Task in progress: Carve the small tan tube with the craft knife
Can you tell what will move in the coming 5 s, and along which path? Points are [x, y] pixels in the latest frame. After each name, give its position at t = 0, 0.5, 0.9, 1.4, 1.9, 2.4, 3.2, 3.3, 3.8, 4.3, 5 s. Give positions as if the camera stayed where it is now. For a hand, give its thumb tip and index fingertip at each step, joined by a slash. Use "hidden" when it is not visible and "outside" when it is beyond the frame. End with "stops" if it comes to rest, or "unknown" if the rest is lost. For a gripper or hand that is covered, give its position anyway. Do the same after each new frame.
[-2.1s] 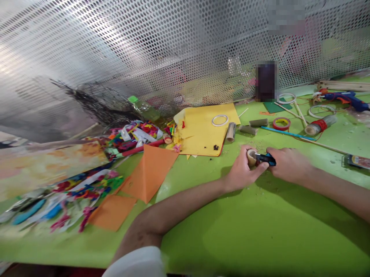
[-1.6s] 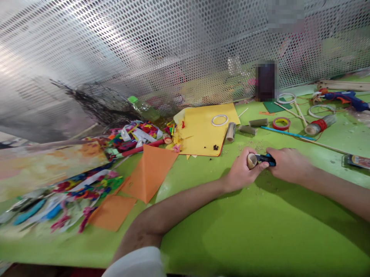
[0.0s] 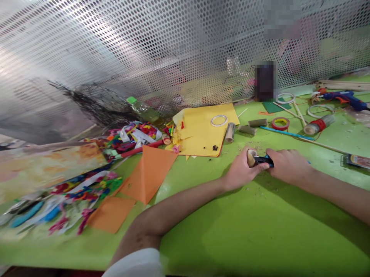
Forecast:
black and blue craft knife: [265, 160] [265, 161] [266, 162] [266, 164] [266, 167] [272, 166] [269, 165] [270, 165] [267, 164] stops
right hand: [271, 163]/[270, 160] [271, 165]/[269, 161] [272, 166]/[270, 162] [272, 166]/[271, 164] [273, 168]/[272, 166] [277, 167]/[278, 166] [274, 167]/[275, 165] [274, 167]/[275, 165] [273, 166]/[273, 164] stops

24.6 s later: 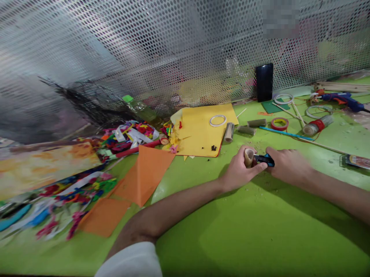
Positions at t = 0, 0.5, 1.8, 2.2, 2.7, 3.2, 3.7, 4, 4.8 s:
left hand: [267, 164]/[255, 155] [269, 171]/[262, 155] [267, 168]/[257, 152] [267, 168]/[258, 152] [268, 169]/[255, 154] [267, 165]/[255, 154] [268, 168]/[255, 156] stops

